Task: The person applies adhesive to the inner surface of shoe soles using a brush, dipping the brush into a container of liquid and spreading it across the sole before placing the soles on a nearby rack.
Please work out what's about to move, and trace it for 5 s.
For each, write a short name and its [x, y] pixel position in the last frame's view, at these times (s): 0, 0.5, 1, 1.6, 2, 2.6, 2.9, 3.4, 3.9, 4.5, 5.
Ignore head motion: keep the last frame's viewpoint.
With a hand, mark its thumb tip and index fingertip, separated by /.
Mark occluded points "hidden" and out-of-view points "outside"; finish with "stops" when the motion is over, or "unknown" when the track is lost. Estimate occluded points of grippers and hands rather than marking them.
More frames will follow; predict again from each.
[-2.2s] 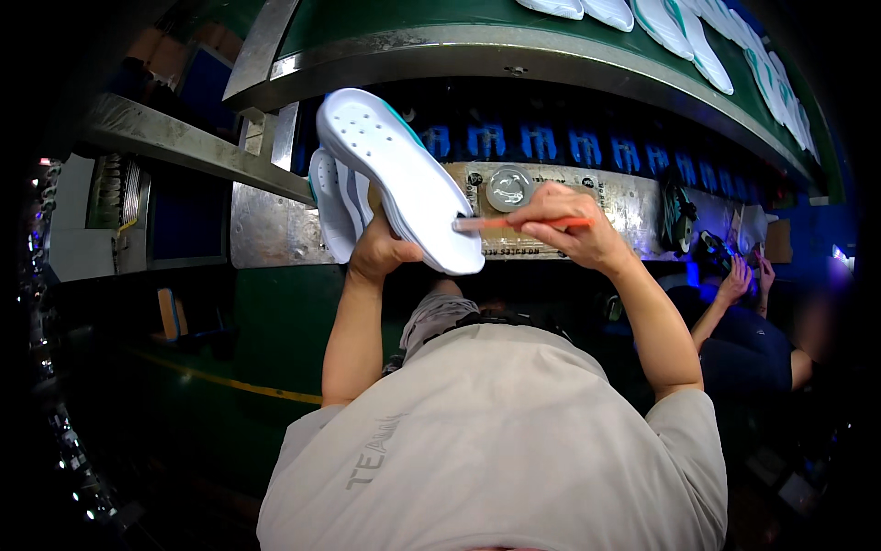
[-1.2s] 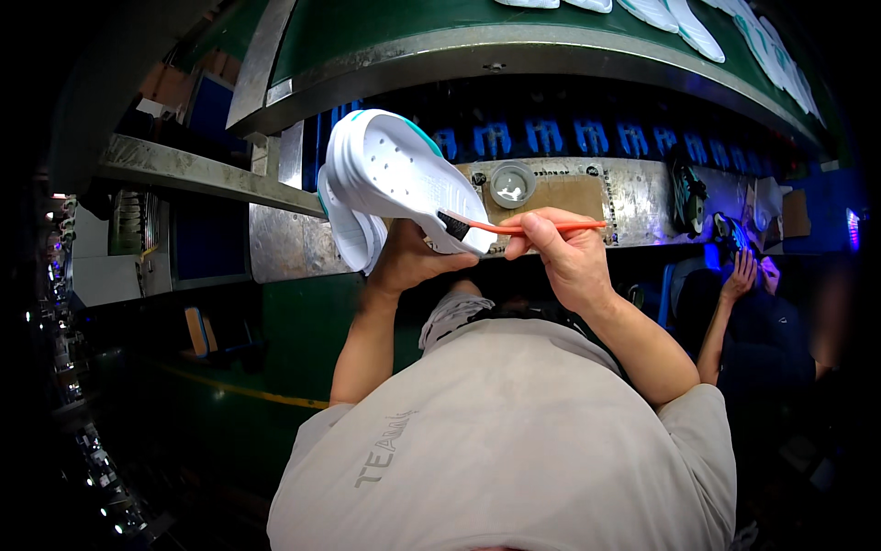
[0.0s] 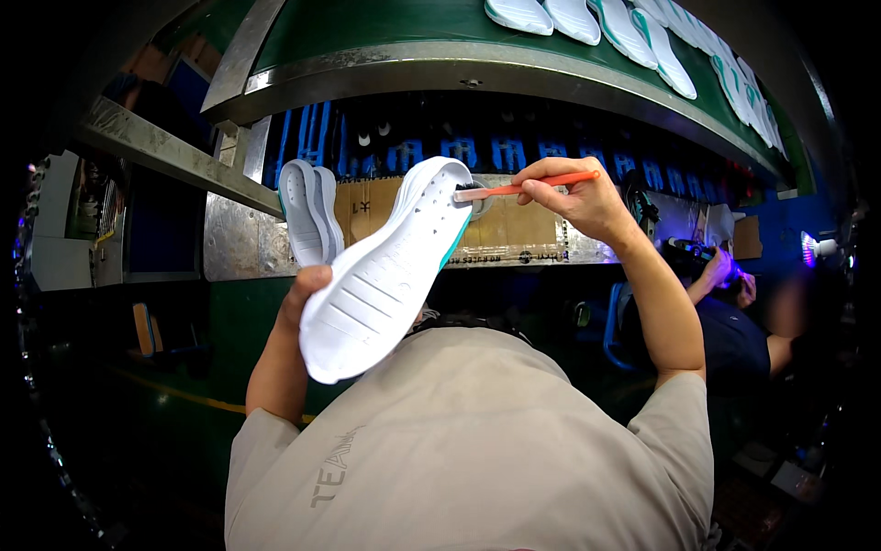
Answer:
orange-handled brush: [526, 186] [529, 191] [578, 214] [523, 220] [500, 195] [502, 194] [487, 187] [485, 175] [474, 250] [458, 208] [534, 203]
white sole with teal trim: [390, 269] [419, 260] [363, 3] hidden hidden hidden hidden hidden hidden hidden hidden
white sole with teal trim: [300, 214] [300, 214] [302, 216] [303, 217] [307, 213] [354, 276] [346, 264] [377, 262] [340, 189] [357, 168] [359, 9]
left hand: [323, 273]/[407, 255] [377, 303]/[409, 229] [319, 0]/outside [320, 216]/[298, 225] [302, 221]/[306, 213] [329, 265]/[381, 246] [304, 238]/[380, 240] [324, 240]/[407, 248] [309, 225]/[362, 165] [395, 247]/[348, 159] outside
right hand: [527, 185]/[518, 183] [532, 180]/[524, 188] [595, 212]/[579, 207] [527, 216]/[519, 217] [500, 193]/[499, 195] [506, 194]/[505, 192] [494, 190]/[486, 185] [483, 182]/[475, 177] [474, 254]/[466, 246] [461, 191]/[438, 215] [555, 199]/[529, 196]

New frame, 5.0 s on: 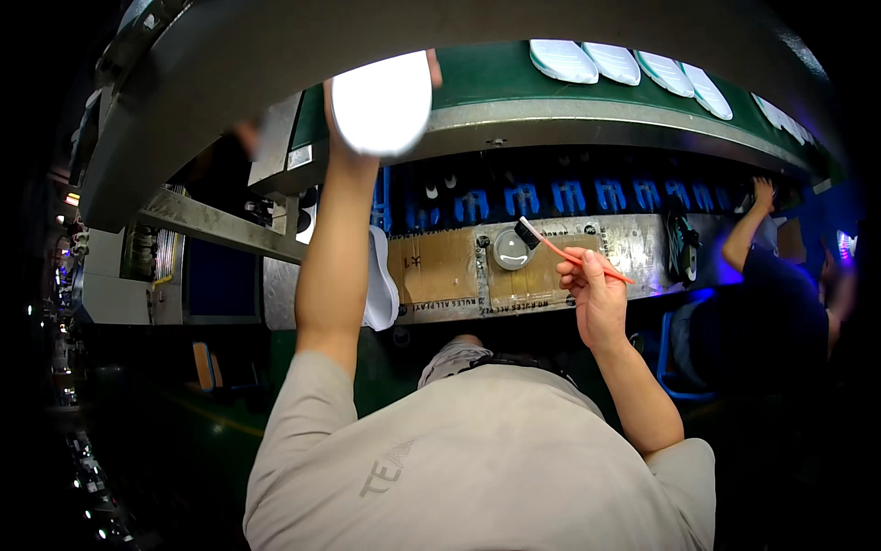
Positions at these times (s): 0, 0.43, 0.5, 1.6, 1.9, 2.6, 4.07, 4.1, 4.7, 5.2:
orange-handled brush: [571, 258] [556, 268] [556, 269] [552, 229] [521, 239] [505, 290] [587, 265] [583, 265] [548, 254] [546, 243]
white sole with teal trim: [377, 278] [377, 278] [374, 272] [409, 298] [423, 327] [371, 269] hidden hidden hidden hidden
white sole with teal trim: [390, 282] [390, 282] [390, 282] [390, 282] [390, 282] [390, 282] [390, 282] [390, 282] [371, 281] [374, 280]
left hand: [337, 69]/[408, 49] [404, 236]/[380, 238] [395, 259]/[361, 259] [367, 303]/[430, 274] [371, 295]/[452, 306] [356, 315]/[395, 229] [323, 40]/[363, 15] [344, 49]/[382, 31] [385, 282]/[357, 282] [368, 287]/[385, 265]
right hand: [590, 252]/[567, 251] [559, 263]/[550, 264] [558, 262]/[550, 264] [552, 229]/[546, 227] [521, 251]/[507, 247] [505, 297]/[496, 287] [601, 260]/[582, 258] [597, 260]/[579, 258] [536, 254]/[537, 251] [540, 242]/[537, 238]

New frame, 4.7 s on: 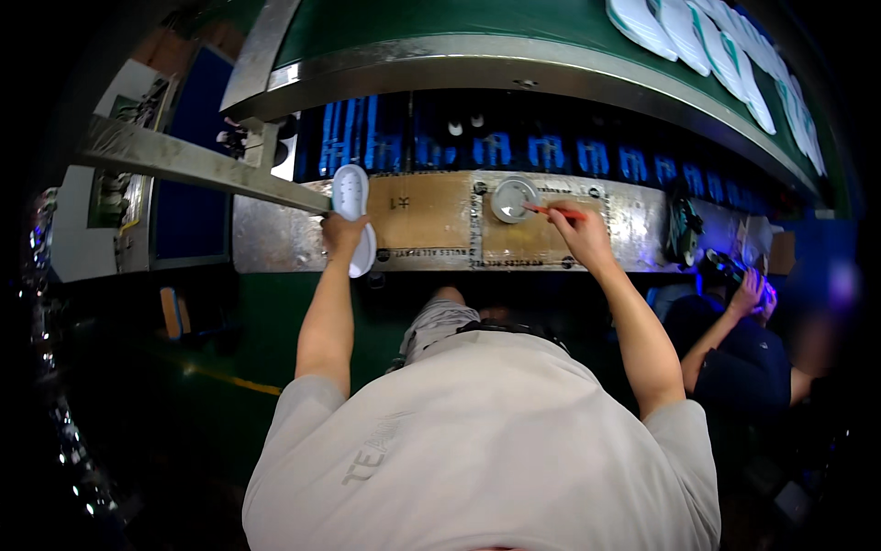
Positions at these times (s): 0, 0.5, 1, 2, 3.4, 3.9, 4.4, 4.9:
orange-handled brush: [557, 212] [565, 198] [559, 196] [522, 236] [609, 256] [545, 270] [496, 194] [501, 197]
white sole with teal trim: [352, 220] [363, 226] [393, 268] [437, 247] [518, 58] hidden hidden hidden
left hand: [368, 221]/[336, 219] [353, 231]/[373, 206] [342, 245]/[422, 232] [386, 264]/[442, 198] [372, 13]/[477, 12] outside [442, 4]/outside [471, 9]/outside
right hand: [546, 210]/[545, 207] [553, 199]/[549, 194] [560, 205]/[551, 196] [534, 257]/[524, 242] [648, 272]/[635, 254] [570, 288]/[573, 267] [492, 219]/[513, 186] [527, 327]/[551, 318]

